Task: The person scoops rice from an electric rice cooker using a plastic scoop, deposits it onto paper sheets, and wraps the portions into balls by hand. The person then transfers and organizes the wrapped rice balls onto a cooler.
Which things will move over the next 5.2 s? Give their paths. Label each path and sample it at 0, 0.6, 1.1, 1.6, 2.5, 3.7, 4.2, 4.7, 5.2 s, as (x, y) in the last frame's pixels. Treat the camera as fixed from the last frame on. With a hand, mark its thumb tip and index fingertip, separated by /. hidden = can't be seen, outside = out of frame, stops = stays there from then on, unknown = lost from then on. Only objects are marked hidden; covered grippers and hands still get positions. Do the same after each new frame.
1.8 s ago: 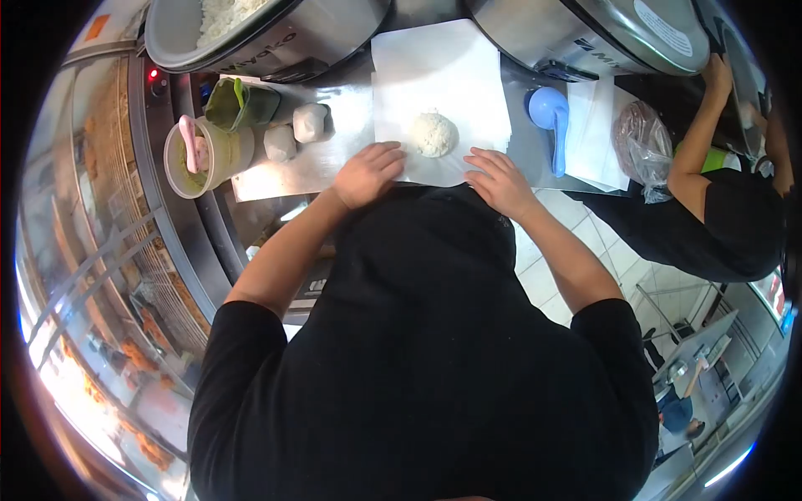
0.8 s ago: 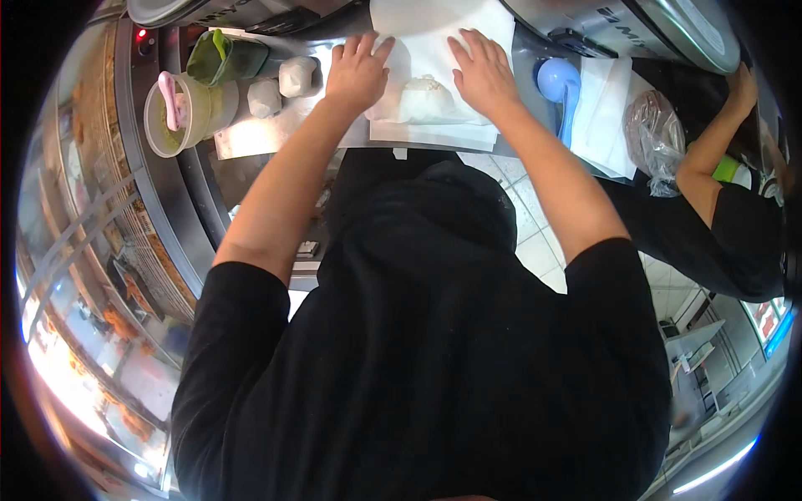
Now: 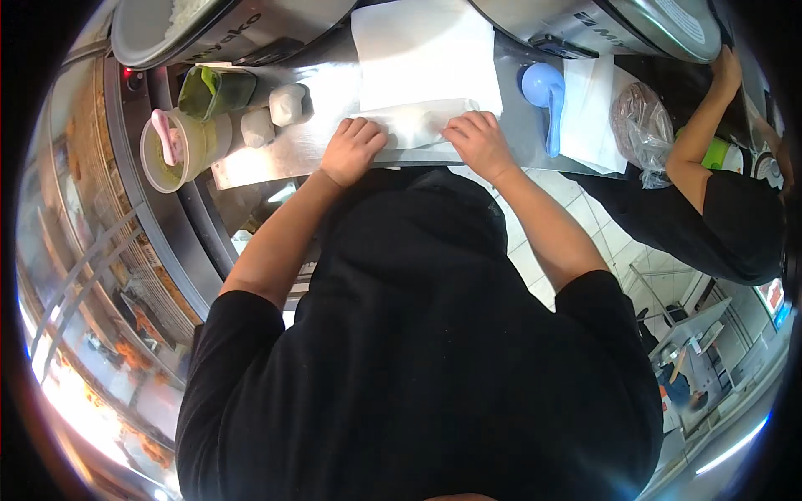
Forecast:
blue plastic rice scoop: (545, 90) (545, 90) (545, 90) (545, 90) (545, 90) hidden outside (154, 15) hidden
rice ball with white paper wrapper: (415, 125) (411, 113) (412, 118) (435, 113) (344, 126) (204, 162) hidden hidden hidden
left hand: (376, 141)/(382, 136) (376, 118)/(374, 102) (383, 116)/(380, 114) (421, 124)/(417, 100) (361, 103)/(369, 80) (219, 175)/(223, 149) (140, 118)/(150, 68) (139, 115)/(146, 66) (133, 115)/(149, 67)
right hand: (453, 135)/(448, 133) (443, 114)/(447, 105) (435, 123)/(442, 112) (443, 149)/(443, 126) (386, 168)/(364, 109) unknown

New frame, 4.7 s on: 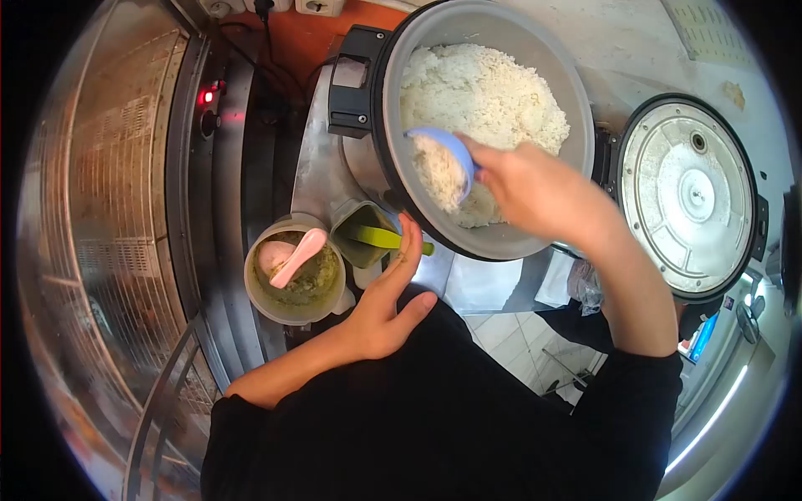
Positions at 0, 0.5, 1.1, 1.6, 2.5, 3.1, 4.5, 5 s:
blue plastic rice scoop: (449, 160) (487, 76) (445, 178) (586, 277) (552, 268) stops
rice ball with white paper wrapper: hidden hidden hidden (597, 263) (492, 270) (494, 272) (480, 287) (477, 291)
left hand: (431, 296)/(415, 220) (419, 291)/(414, 223) (427, 292)/(422, 224) (459, 315)/(443, 313) (465, 309)/(471, 299) (483, 300)/(481, 297) (477, 263)/(488, 255) (462, 297)/(467, 293)
right hand: (490, 175)/(456, 141) (530, 121)/(507, 66) (506, 221)/(483, 176) (582, 296)/(564, 307) (544, 285)/(560, 275) (499, 305)/(503, 295) (507, 276)/(506, 263) (491, 302)/(491, 300)

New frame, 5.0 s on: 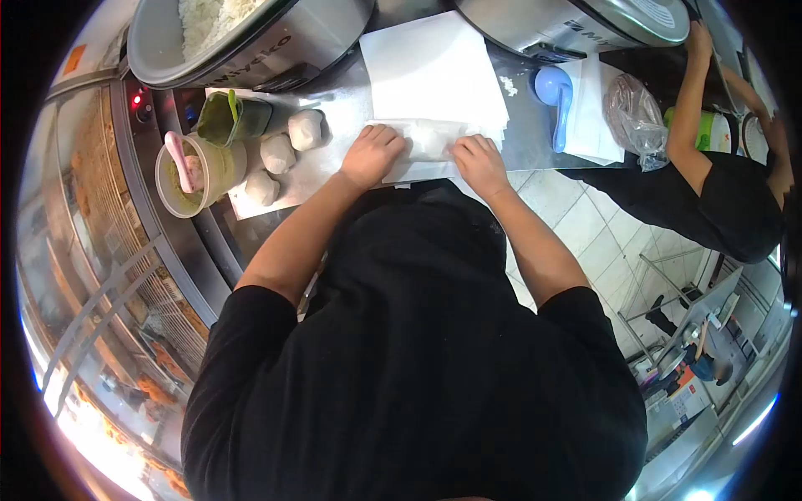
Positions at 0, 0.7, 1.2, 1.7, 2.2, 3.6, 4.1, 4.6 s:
blue plastic rice scoop: (555, 91) (555, 91) (555, 91) (555, 91) (555, 91) outside outside (186, 50)
rice ball with white paper wrapper: (427, 140) (431, 133) (429, 135) (443, 117) (384, 131) (339, 145) stops
left hand: (396, 149)/(402, 143) (399, 113)/(398, 103) (410, 151)/(404, 130) (448, 133)/(423, 126) (415, 161)/(401, 129) (179, 126)/(165, 91) (180, 132)/(171, 89) (176, 129)/(174, 88)
right hand: (456, 152)/(453, 148) (450, 129)/(457, 117) (434, 170)/(443, 146) (451, 152)/(448, 127) (429, 163)/(406, 143) outside outside (177, 31)/(183, 30)

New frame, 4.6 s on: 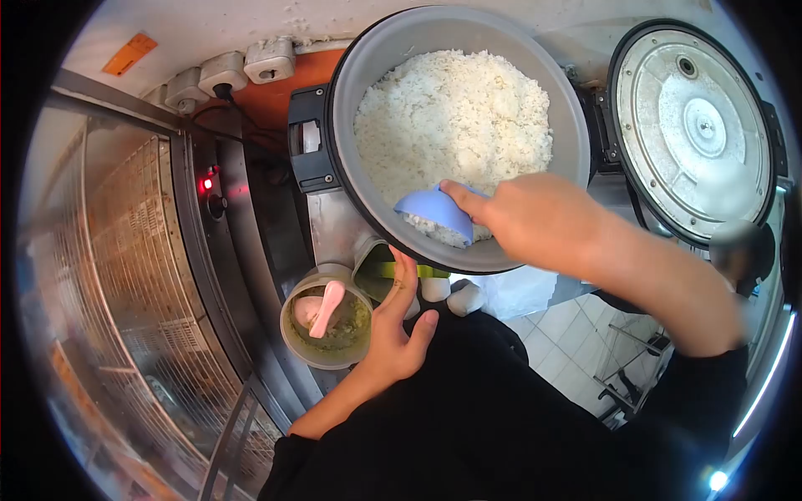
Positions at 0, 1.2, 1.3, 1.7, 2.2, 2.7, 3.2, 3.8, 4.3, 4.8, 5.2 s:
blue plastic rice scoop: (437, 212) (562, 266) (584, 255) (576, 260) stops
left hand: (433, 310)/(406, 248) (495, 313)/(495, 301) (504, 313)/(506, 306) (496, 303)/(493, 303) (516, 325)/(515, 321) (505, 284)/(493, 289) (498, 274)/(505, 262) (501, 312)/(505, 302) (501, 295)/(500, 286) (502, 294)/(499, 290) (534, 296)/(518, 290)
right hand: (496, 215)/(463, 194) (562, 293)/(577, 276) (580, 279)/(597, 266) (535, 315)/(536, 299) (554, 303)/(554, 299) (534, 276)/(537, 273) (534, 263)/(529, 258) (541, 289)/(537, 287) (538, 280)/(538, 276) (535, 293)/(536, 282) (532, 304)/(531, 288)

